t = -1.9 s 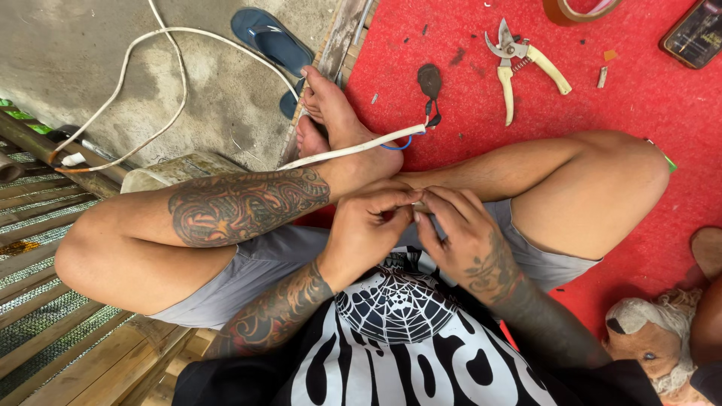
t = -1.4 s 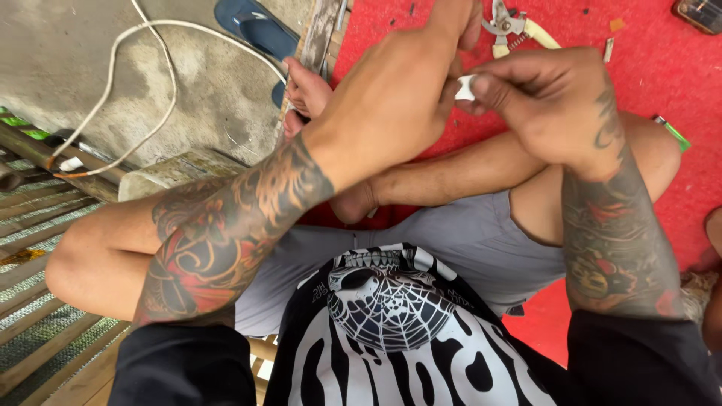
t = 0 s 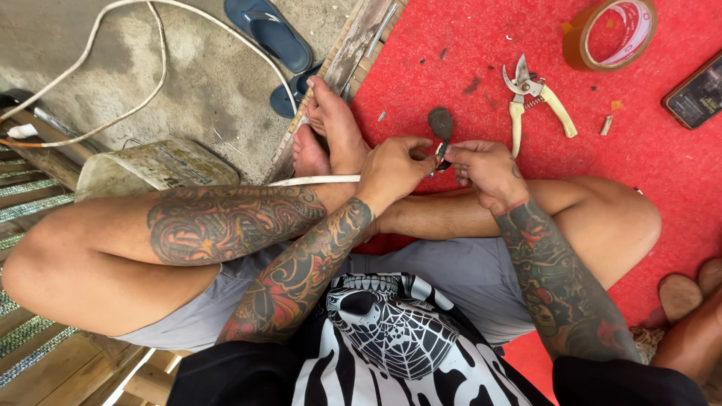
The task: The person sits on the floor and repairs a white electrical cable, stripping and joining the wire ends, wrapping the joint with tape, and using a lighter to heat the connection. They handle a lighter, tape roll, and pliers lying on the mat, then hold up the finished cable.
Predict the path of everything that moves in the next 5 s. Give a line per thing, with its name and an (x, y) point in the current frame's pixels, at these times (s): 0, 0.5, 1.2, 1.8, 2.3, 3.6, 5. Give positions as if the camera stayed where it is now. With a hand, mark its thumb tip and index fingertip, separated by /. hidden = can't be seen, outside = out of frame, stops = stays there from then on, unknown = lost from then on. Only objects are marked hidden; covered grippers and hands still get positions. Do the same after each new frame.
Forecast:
white electrical cable with dark round end: (333, 179) (332, 182) (340, 189) (296, 198) (287, 207) (243, 193) (170, 186)
small white insulation sleeve: (440, 151) (436, 153) (436, 175) (399, 197) (378, 221) (342, 186) (387, 110)
left hand: (436, 160)/(428, 144) (431, 160)/(430, 153) (444, 186)/(436, 176) (395, 201)/(395, 198) (380, 216)/(373, 214) (338, 193)/(339, 191) (352, 143)/(354, 141)
right hand: (438, 144)/(434, 151) (436, 145)/(428, 151) (441, 165)/(439, 168) (430, 178)/(417, 162) (386, 215)/(388, 184) (492, 106)/(506, 71) (599, 224)/(607, 226)

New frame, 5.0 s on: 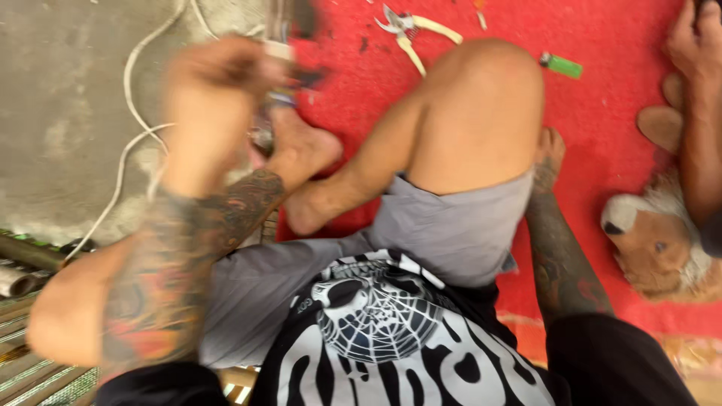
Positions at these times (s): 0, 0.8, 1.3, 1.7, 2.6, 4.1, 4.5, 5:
white electrical cable with dark round end: (158, 180) (195, 187) (192, 186) (171, 185) (253, 195) (286, 174) (295, 164) (295, 164)
small white insulation sleeve: (278, 51) (299, 149) (287, 146) (263, 136) (348, 171) (349, 133) (340, 128) (340, 128)
black electrical tape roll: hidden (334, 161) (339, 171) (342, 195) (355, 146) (391, 149) (359, 208) (365, 226)
left hand: (267, 88)/(268, 85) (298, 159)/(305, 155) (292, 162)/(286, 141) (274, 153)/(267, 135) (340, 176)/(333, 157) (346, 151)/(341, 135) (369, 220)/(355, 171) (374, 232)/(353, 208)
right hand: (540, 100)/(548, 98) (345, 171)/(333, 166) (345, 174)/(332, 168) (364, 187)/(353, 174) (375, 135)/(366, 135) (411, 143)/(402, 146) (380, 212)/(375, 204) (378, 211)/(381, 207)

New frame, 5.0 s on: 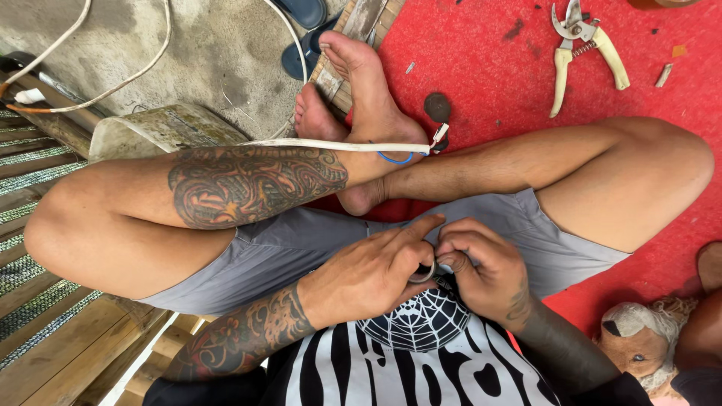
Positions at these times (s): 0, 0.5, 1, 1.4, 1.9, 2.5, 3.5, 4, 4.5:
black electrical tape roll: (421, 268) (401, 234) (417, 245) (406, 245) hidden hidden hidden hidden outside
left hand: (431, 287)/(422, 254) (420, 265)/(406, 242) (436, 283)/(418, 259) (427, 288)/(398, 274) outside/(404, 391) outside (318, 400)/(327, 397) unknown
right hand: (438, 251)/(444, 248) (432, 262)/(443, 255) (434, 246)/(440, 229) (507, 242)/(498, 245) (307, 100)/(337, 43) (299, 100)/(332, 40) (305, 122)/(320, 84) (353, 53)/(339, 67) (402, 242)/(390, 217)

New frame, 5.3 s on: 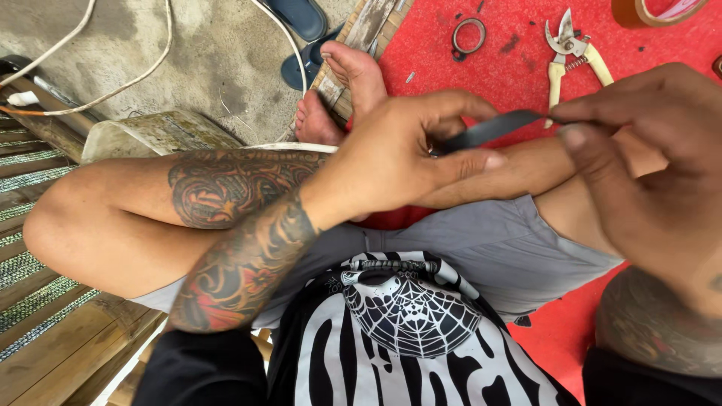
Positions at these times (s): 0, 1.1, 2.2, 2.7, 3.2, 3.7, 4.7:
white electrical cable with dark round end: (320, 148) (320, 148) (320, 148) (367, 147) (364, 146) (383, 150) (347, 149)
strip of black electrical tape: (491, 129) (415, 138) (408, 122) (407, 124) (406, 121) (417, 122) (415, 101)
left hand: (488, 179)/(492, 120) (383, 130)/(372, 115) (376, 108)/(359, 89) (376, 109)/(357, 86) (371, 106)/(353, 78) (388, 75)/(387, 73) (426, 154)/(425, 138)
right hand: (568, 134)/(563, 122) (453, 147)/(481, 139) (452, 143)/(460, 141) (439, 134)/(431, 139) (429, 130)/(421, 130) (433, 138)/(424, 140) (429, 175)/(423, 141)

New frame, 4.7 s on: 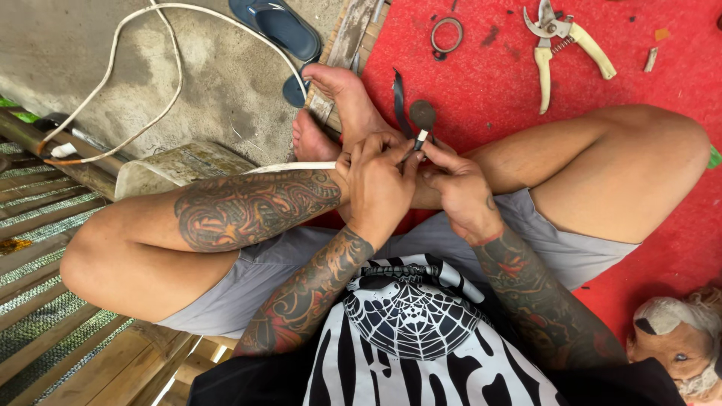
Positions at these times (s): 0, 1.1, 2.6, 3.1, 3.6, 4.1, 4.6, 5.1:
white electrical cable with dark round end: (322, 166) (321, 173) (320, 193) (312, 192) (308, 195) (305, 194) (304, 195) (299, 197)
small white insulation sleeve: (422, 136) (416, 158) hidden (414, 196) (407, 205) (410, 201) (409, 205) (406, 217)
strip of black electrical tape: (400, 107) (435, 169) (416, 166) (389, 154) (402, 227) (403, 206) (402, 208) (416, 221)
left hand: (417, 157)/(414, 142) (412, 178)/(413, 163) (427, 210)/(420, 197) (416, 210)/(413, 201) (406, 221)/(402, 212) (412, 215)/(409, 204) (410, 223)/(410, 203) (404, 232)/(401, 214)
right hand: (426, 176)/(416, 144) (451, 180)/(457, 175) (399, 129)/(392, 146) (447, 193)/(436, 186) (427, 217)/(425, 202) (423, 210)/(421, 195) (413, 219)/(419, 203) (416, 230)/(425, 225)

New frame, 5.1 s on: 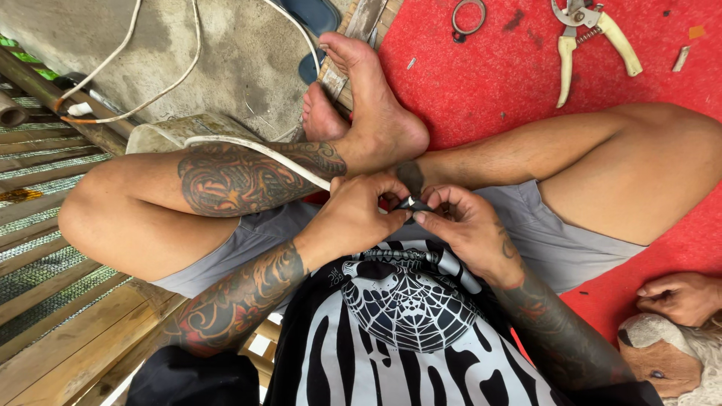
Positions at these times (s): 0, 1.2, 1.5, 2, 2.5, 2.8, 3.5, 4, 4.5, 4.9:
white electrical cable with dark round end: (302, 171) (283, 165) (279, 154) (290, 163) (274, 163) (283, 160) (294, 193) (261, 194) (239, 176) (232, 168)
small white insulation sleeve: (410, 202) (398, 188) (405, 176) (401, 167) (392, 181) (397, 170) hidden hidden hidden hidden
strip of black electrical tape: (420, 208) (433, 214) (440, 209) (425, 194) (448, 205) (439, 205) (399, 200) (375, 198) (367, 201) (359, 204)
left hand: (406, 218)/(405, 199) (396, 205)/(392, 191) (402, 191)/(398, 175) (399, 182)/(396, 166) (386, 193)/(386, 173) (392, 189)/(391, 169) (396, 244)/(393, 228) (377, 245)/(366, 209) (360, 214)/(361, 201) (358, 191)/(361, 188)
right hand: (419, 217)/(429, 213) (454, 234)/(456, 230) (474, 236)/(496, 231) (444, 231)/(458, 214) (469, 233)/(470, 232) (454, 251)/(476, 273) (359, 148)/(363, 165) (345, 154)/(344, 172) (412, 128)/(394, 156) (373, 215)/(369, 194)

